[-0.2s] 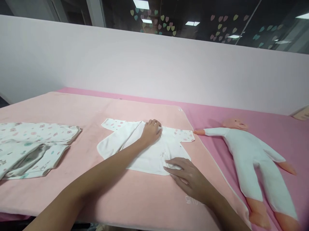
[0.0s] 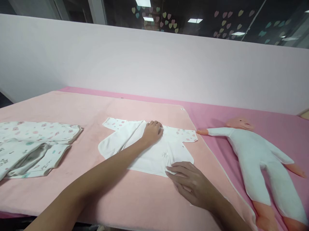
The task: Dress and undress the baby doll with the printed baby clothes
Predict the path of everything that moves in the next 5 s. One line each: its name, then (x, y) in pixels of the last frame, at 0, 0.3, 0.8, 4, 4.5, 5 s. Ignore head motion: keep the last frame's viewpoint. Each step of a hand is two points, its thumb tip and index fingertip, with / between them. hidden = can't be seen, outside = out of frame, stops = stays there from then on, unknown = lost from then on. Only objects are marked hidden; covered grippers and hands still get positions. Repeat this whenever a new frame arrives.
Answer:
pink-print baby shirt: (149, 149) (149, 148) (149, 147) (140, 145) stops
baby doll: (252, 148) (252, 148) (252, 148) (183, 132) (164, 133) (168, 137)
left hand: (162, 129)/(162, 128) (162, 130)/(162, 127) (162, 130)/(161, 125) (153, 122)/(152, 119) (132, 128)/(131, 124) (134, 123)/(134, 121)
right hand: (178, 180)/(164, 175) (179, 186)/(165, 179) (179, 187)/(166, 181) (210, 130)/(216, 133) (184, 132)/(188, 134) (143, 125)/(142, 118)

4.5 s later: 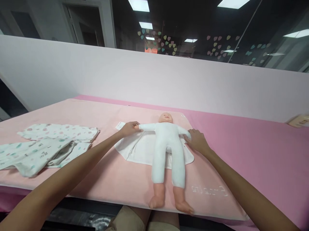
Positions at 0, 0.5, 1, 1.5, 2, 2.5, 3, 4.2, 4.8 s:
pink-print baby shirt: (145, 146) (145, 146) (147, 148) (147, 147) (148, 147) (147, 149) (161, 151) (164, 152) (166, 152)
baby doll: (168, 137) (167, 139) (164, 138) (165, 138) (166, 137) (162, 135) (145, 134) (150, 137) (150, 137)
left hand: (141, 131)/(140, 128) (142, 127)/(142, 126) (143, 131)/(141, 132) (137, 124)/(136, 125) (138, 127)/(137, 128) (138, 125)/(138, 126) (140, 122)/(139, 124) (144, 121)/(146, 117) (172, 134)/(169, 129)
right hand: (185, 135)/(188, 137) (152, 128)/(150, 123) (150, 127)/(152, 126) (151, 129)/(153, 127) (173, 127)/(169, 122) (175, 131)/(171, 124) (161, 130)/(159, 123) (170, 139)/(172, 140) (172, 139)/(177, 136)

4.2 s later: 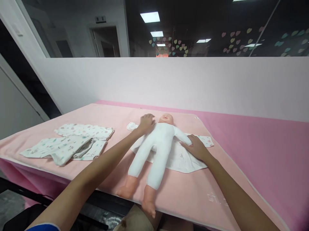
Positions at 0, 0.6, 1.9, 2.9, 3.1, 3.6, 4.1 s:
pink-print baby shirt: (176, 155) (177, 154) (173, 151) (175, 151) (174, 151) (173, 145) (177, 143)
left hand: (154, 122)/(156, 119) (183, 136)/(181, 131) (176, 128)/(178, 125) (175, 127)/(178, 127) (171, 124)/(175, 125) (138, 132)/(141, 127) (137, 132)/(139, 128)
right hand: (181, 141)/(184, 142) (184, 141)/(190, 138) (192, 133)/(192, 137) (178, 130)/(179, 135) (177, 129)/(178, 133) (184, 141)/(187, 141) (184, 133)/(188, 132)

